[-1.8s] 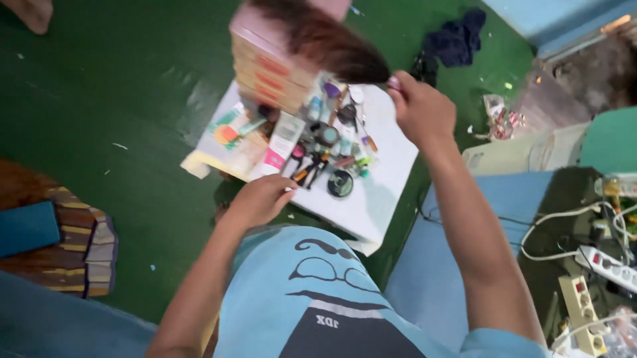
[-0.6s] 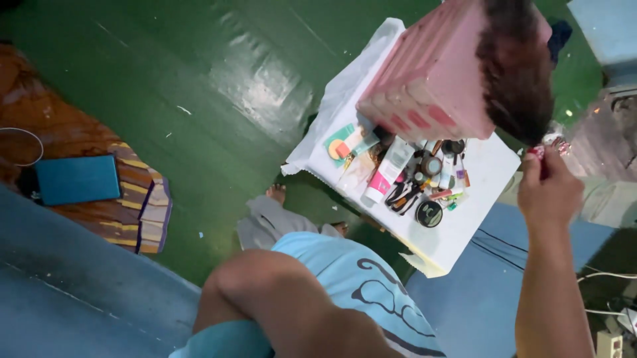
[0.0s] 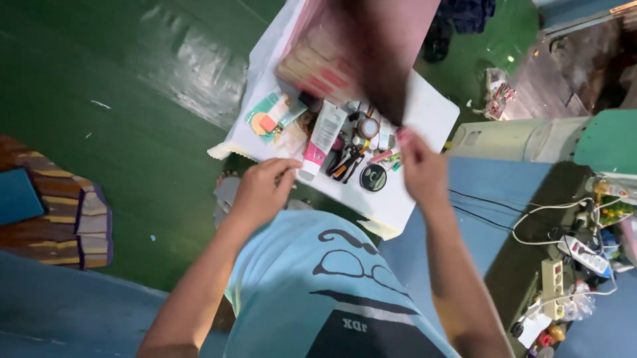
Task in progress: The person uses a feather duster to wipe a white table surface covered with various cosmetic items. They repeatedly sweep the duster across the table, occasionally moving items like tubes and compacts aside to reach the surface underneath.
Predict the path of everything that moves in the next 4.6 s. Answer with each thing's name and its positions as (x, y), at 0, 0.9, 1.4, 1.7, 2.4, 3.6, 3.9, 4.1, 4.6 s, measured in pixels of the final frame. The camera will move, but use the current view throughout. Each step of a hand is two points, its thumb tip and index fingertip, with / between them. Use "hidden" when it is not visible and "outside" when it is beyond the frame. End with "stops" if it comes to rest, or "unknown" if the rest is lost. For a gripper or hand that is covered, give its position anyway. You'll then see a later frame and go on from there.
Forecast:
brown feather duster: (378, 55) (252, 143) (311, 215) (333, 236) (347, 237) (417, 147) (433, 131) (420, 121) (428, 123)
left hand: (292, 173)/(300, 166) (234, 164)/(237, 160) (237, 186)/(240, 178) (253, 224)/(260, 216) (266, 245)/(273, 240) (292, 190)/(299, 184) (323, 193)/(328, 185) (352, 204)/(355, 195) (359, 216)/(365, 206)
right hand: (398, 141)/(400, 129) (301, 192)/(302, 181) (333, 255)/(335, 256) (333, 288)/(336, 288) (318, 284)/(318, 281) (410, 202)/(412, 204) (424, 178)/(422, 178) stops

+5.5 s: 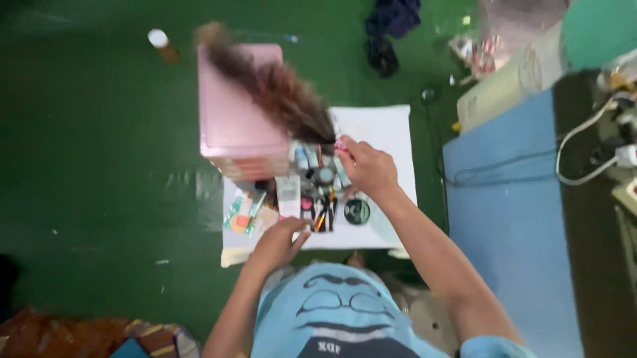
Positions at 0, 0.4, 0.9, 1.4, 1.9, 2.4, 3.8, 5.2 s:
brown feather duster: (279, 92) (276, 85) (384, 126) (407, 149) (399, 147) (413, 179) (402, 189) (425, 197)
slim pink lip gloss tube: (350, 188) (350, 188) (350, 188) (350, 188) (350, 188) (349, 186) (277, 204) (277, 207)
left hand: (308, 234)/(312, 222) (314, 260)/(317, 246) (329, 269)/(330, 257) (347, 248)/(349, 234) (330, 247)/(330, 237) (342, 201)/(338, 201) (307, 200)/(301, 193) (349, 177)/(338, 174)
right hand: (338, 150)/(345, 137) (334, 137)/(338, 130) (397, 187)/(398, 190) (416, 202)/(419, 201) (407, 195)/(410, 194) (419, 232)/(422, 229) (421, 243)/(426, 238) (432, 254)/(437, 249)

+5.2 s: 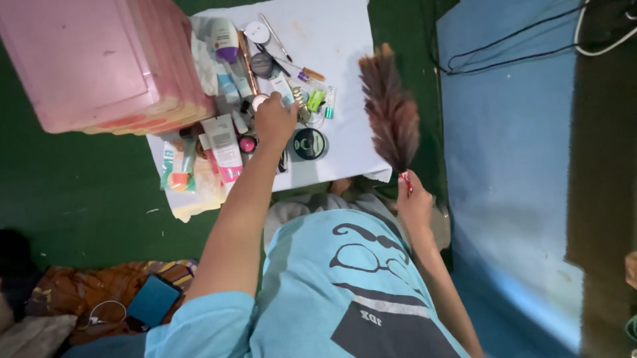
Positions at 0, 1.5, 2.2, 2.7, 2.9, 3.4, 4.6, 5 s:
brown feather duster: (391, 112) (337, 40) (342, 53) (344, 66) (333, 59) (339, 60) (340, 73) (335, 64)
small white and pale blue tube: (283, 89) (252, 146) stops
left hand: (294, 105)/(280, 103) (284, 179)/(279, 174) (314, 196)/(315, 189) (319, 195)/(319, 186) (312, 197)/(312, 189) (306, 197)/(306, 188) (317, 198)/(316, 189) (317, 198)/(315, 190)
right hand: (401, 179)/(408, 171) (388, 105)/(389, 98) (395, 124)/(394, 122) (393, 117)/(398, 111) (387, 116)/(390, 110) (383, 115)/(386, 117) (388, 132)/(388, 133) (386, 136)/(389, 132)

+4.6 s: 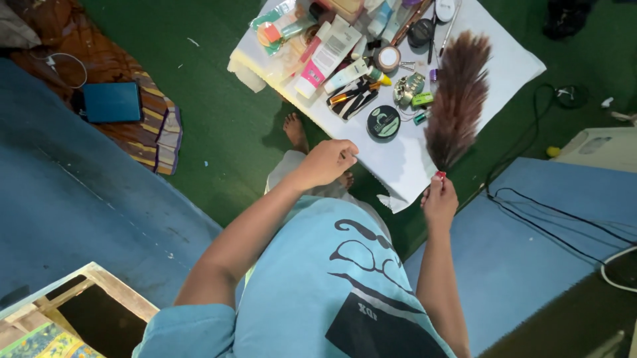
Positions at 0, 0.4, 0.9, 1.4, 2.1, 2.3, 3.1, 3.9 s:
brown feather duster: (457, 102) (462, 93) (471, 98) (488, 77) (454, 97) (473, 115) (408, 175) (492, 100)
left hand: (354, 159)/(358, 153) (352, 159)/(355, 154) (351, 157)/(356, 151) (342, 143)/(347, 137) (353, 136)/(360, 130) (359, 149)/(366, 142) (381, 135)/(378, 113) (356, 152)/(351, 133)
right hand: (437, 177)/(433, 179) (434, 178)/(436, 178) (442, 166)/(443, 170) (461, 147)/(463, 150) (441, 167)/(441, 167) (441, 176)/(436, 178) (409, 235)/(412, 239) (468, 161)/(464, 174)

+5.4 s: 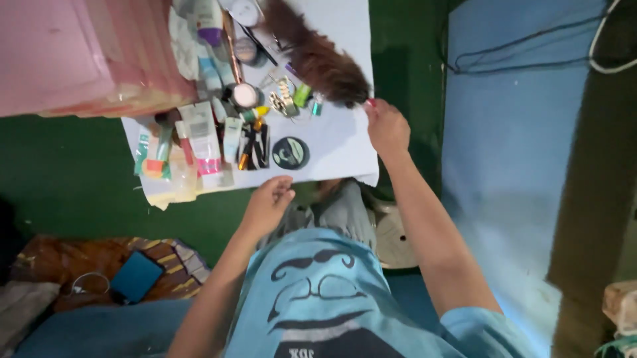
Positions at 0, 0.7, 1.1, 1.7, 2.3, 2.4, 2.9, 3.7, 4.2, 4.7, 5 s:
brown feather duster: (318, 58) (372, 113) (349, 127) (368, 57) (334, 58) (344, 58) (342, 60) (350, 38) (358, 25) (362, 10) (355, 19)
left hand: (291, 189)/(291, 177) (254, 137)/(257, 127) (266, 165)/(270, 154) (253, 169)/(253, 158) (259, 167)/(261, 154) (257, 167)/(259, 154) (316, 217)/(319, 220) (301, 217)/(299, 215) (298, 220)/(298, 221) (300, 213)/(300, 218) (303, 205)/(303, 206)
right hand: (368, 102)/(374, 105) (355, 194)/(357, 196) (345, 207)/(357, 204) (361, 142)/(369, 136) (364, 135)/(372, 127) (363, 135)/(372, 128) (365, 141)/(369, 138) (371, 115)/(378, 112) (372, 103)/(382, 100) (376, 88)/(385, 89) (377, 93)/(384, 93)

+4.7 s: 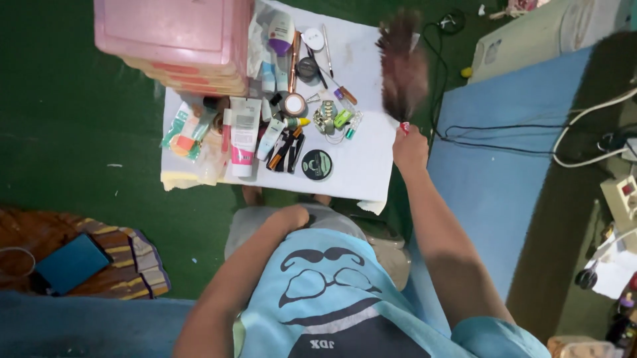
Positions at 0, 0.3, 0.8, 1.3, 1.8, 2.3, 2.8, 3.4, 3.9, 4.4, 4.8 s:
brown feather duster: (403, 70) (396, 74) (384, 75) (373, 80) (369, 84) (361, 55) (349, 65) (324, 26) outside outside (235, 35)
left hand: (307, 225)/(304, 231) (308, 220)/(306, 221) (308, 221)/(309, 223) (309, 225)/(310, 229) (303, 217)/(302, 215) (299, 220)/(302, 221) (301, 211)/(300, 214) (301, 204)/(302, 206) (269, 215)/(260, 228) (271, 207)/(272, 205) (221, 219)/(232, 221)
right hand: (399, 132)/(405, 135) (399, 136)/(404, 138) (387, 136)/(391, 136) (384, 139)/(388, 140) (386, 143)/(390, 142) (374, 119)/(379, 119) (380, 119)/(381, 122) (361, 133)/(356, 139) (324, 61)/(329, 60) (297, 83)/(309, 94) (306, 107)/(310, 104)

